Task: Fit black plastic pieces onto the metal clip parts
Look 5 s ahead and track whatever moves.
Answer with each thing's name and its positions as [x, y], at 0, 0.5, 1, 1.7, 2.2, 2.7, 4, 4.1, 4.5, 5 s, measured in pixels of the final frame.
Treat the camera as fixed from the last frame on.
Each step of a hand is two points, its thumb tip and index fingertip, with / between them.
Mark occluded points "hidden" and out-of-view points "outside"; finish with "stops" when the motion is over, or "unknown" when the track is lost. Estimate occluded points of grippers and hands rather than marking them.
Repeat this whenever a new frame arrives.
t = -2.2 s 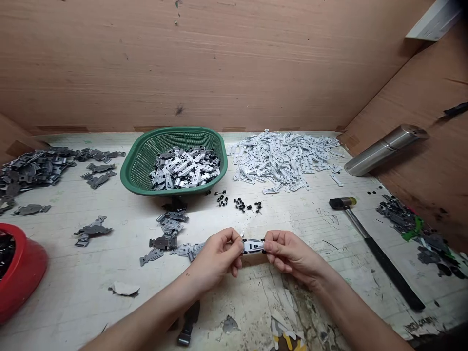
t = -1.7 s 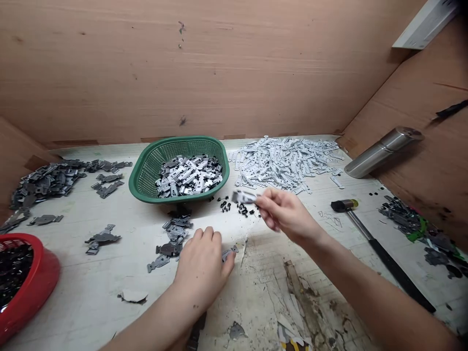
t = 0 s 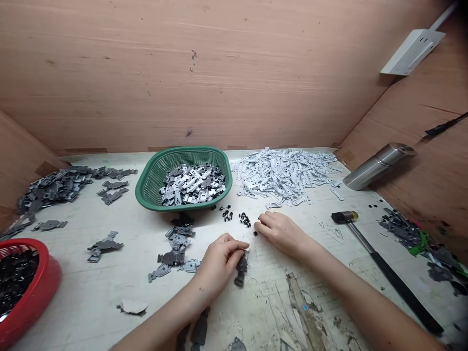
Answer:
grey metal base plate: [241, 270] [253, 274] [259, 281] [266, 274] [266, 275] [264, 266] [263, 265] stops
black wheel axle: hidden hidden hidden [278, 265] [262, 275] [253, 265] stops
black wheel axle: hidden hidden hidden [265, 250] [265, 250] hidden [273, 263] stops
left hand: [244, 249]/[249, 246] [241, 277]/[252, 260] [238, 272]/[251, 271] [259, 276]/[258, 278] [262, 271]/[257, 283] [252, 261]/[247, 272] [255, 261]/[248, 270] stops
right hand: [263, 227]/[260, 232] [273, 227]/[269, 231] [277, 250]/[274, 253] [285, 268]/[283, 272] [274, 283]/[267, 289] [274, 249]/[268, 254] [279, 271]/[275, 272] [279, 274]/[274, 274] [275, 209]/[271, 210] [299, 239]/[304, 246]

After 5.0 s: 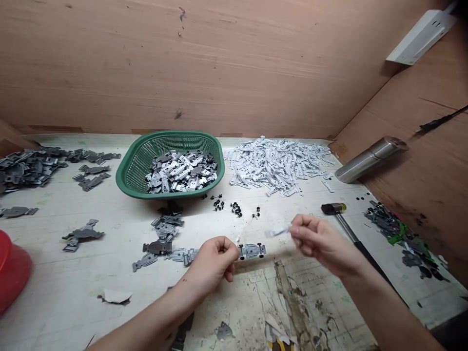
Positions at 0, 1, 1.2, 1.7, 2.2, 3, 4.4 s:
grey metal base plate: [252, 252] [249, 252] [250, 252] [250, 253] [198, 153] hidden hidden
white toy car top shell: [279, 232] [249, 249] [250, 249] [250, 251] [198, 151] hidden hidden
grey metal base plate: hidden hidden hidden hidden [202, 254] [233, 269] [247, 250]
left hand: [241, 248]/[235, 258] [238, 246]/[234, 255] [240, 247]/[235, 256] [243, 249]/[236, 257] [199, 263]/[195, 251] [233, 252]/[233, 248] [241, 246]/[234, 241]
right hand: [288, 229]/[293, 236] [264, 247]/[271, 255] [264, 248]/[267, 249] [261, 251]/[268, 256] [216, 149]/[227, 161] [260, 223]/[255, 228] [265, 211]/[259, 212]

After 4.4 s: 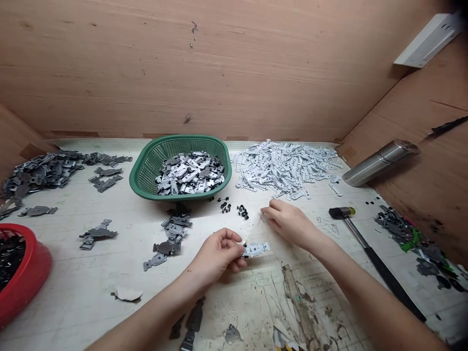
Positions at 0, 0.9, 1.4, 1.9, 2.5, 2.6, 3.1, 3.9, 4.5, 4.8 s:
black wheel axle: hidden [267, 244] [251, 250] stops
right hand: [272, 213]/[267, 214] [277, 252]/[272, 252] [264, 263]/[255, 267] [280, 250]/[275, 250] [278, 254]/[273, 255] [278, 257]/[272, 255] [279, 193]/[273, 197] [277, 246]/[286, 257] [272, 244]/[281, 252] [272, 247]/[271, 253]

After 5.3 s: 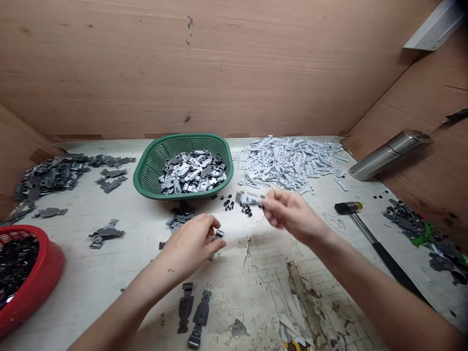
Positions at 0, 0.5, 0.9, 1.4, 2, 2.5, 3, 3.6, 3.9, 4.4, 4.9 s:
grey metal base plate: [218, 233] [227, 255] [254, 246] [249, 246] [255, 239] [255, 244] [260, 253] [261, 254] [260, 250] stops
black wheel axle: hidden hidden [248, 209] [247, 243] [244, 240] [245, 244] [250, 253] [251, 254] [249, 249] stops
black wheel axle: hidden hidden hidden hidden hidden hidden [275, 244] [271, 253] [269, 249] stops
left hand: [228, 241]/[222, 235] [232, 240]/[229, 242] [248, 242]/[240, 249] [250, 240]/[243, 253] [247, 237]/[241, 252] [247, 240]/[241, 253] [251, 250]/[245, 259] [252, 248]/[246, 259] [251, 243]/[244, 257] stops
right hand: [260, 206]/[264, 214] [240, 205]/[241, 206] [251, 211]/[246, 215] [258, 248]/[251, 252] [273, 222]/[268, 224] [263, 230]/[258, 236] [280, 250]/[278, 250] [281, 246]/[278, 241] [304, 194]/[298, 196] [297, 228]/[286, 223] [306, 229]/[299, 229]

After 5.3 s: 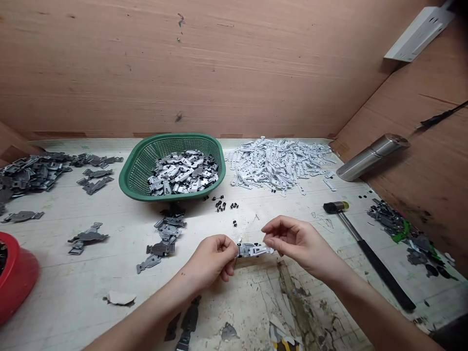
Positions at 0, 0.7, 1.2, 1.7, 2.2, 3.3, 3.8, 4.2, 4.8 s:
white toy car top shell: [260, 251] [252, 249] [247, 245] [254, 247] [251, 246] [250, 250] stops
right hand: [268, 238]/[264, 234] [262, 240]/[257, 237] [262, 239]/[264, 232] [253, 257]/[251, 239] [257, 259]/[260, 234] [263, 240]/[267, 248] [264, 241]/[266, 249] [263, 242]/[269, 251] [261, 250]/[263, 257]

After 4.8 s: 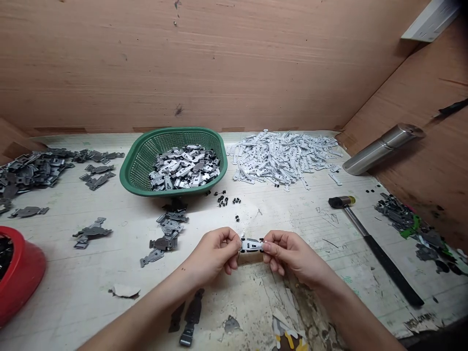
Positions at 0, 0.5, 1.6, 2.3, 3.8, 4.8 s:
grey metal base plate: [252, 247] [247, 249] [242, 239] [246, 241] [243, 244] hidden
white toy car top shell: [252, 245] [247, 247] [243, 240] [245, 242] [243, 243] hidden
left hand: [247, 238]/[239, 249] [257, 259]/[254, 230] [250, 250]/[250, 245] [255, 245]/[251, 247] [249, 247]/[252, 244] [189, 228]/[194, 207]
right hand: [264, 245]/[266, 252] [258, 246]/[262, 256] [258, 248]/[256, 252] [259, 247]/[260, 254] [256, 242]/[261, 252] [197, 345]/[187, 334]

